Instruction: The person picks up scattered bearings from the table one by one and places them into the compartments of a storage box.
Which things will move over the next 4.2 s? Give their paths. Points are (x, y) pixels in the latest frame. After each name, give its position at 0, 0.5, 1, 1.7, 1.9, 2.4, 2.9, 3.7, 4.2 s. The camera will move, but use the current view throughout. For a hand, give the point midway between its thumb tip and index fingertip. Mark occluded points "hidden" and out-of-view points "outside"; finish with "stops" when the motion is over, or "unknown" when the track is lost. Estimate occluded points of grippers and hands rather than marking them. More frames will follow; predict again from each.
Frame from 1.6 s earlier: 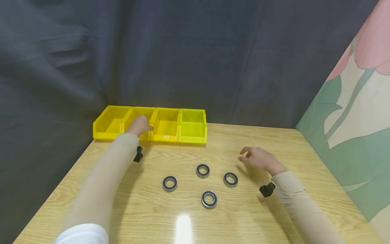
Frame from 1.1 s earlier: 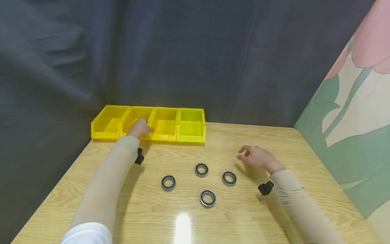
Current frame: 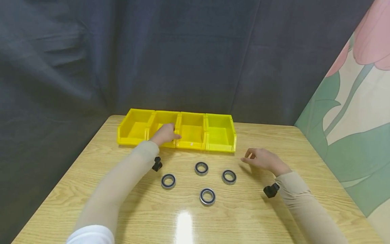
black and silver ring bearing: (229, 177) (229, 177) (229, 177) (229, 177) (228, 176) (227, 177) (229, 177) (233, 146) (228, 110)
left hand: (182, 133) (189, 138) stops
right hand: (248, 159) (250, 159) (250, 159) (229, 169) (226, 175) (227, 178) (228, 178) (232, 147) (227, 113)

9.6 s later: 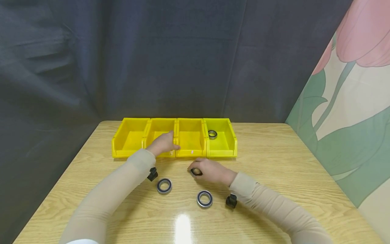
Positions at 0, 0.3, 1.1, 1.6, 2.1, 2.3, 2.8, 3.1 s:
black and silver ring bearing: (196, 171) (196, 172) (197, 171) (198, 168) (196, 156) (193, 148) (188, 125) (183, 118)
right hand: (195, 174) (196, 175) (197, 174) (197, 171) (195, 159) (194, 150) (188, 128) (182, 120)

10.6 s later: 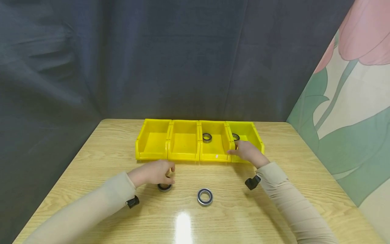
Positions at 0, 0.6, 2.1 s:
black and silver ring bearing: (165, 185) (167, 184) (186, 119)
left hand: (179, 178) (173, 189) (192, 123)

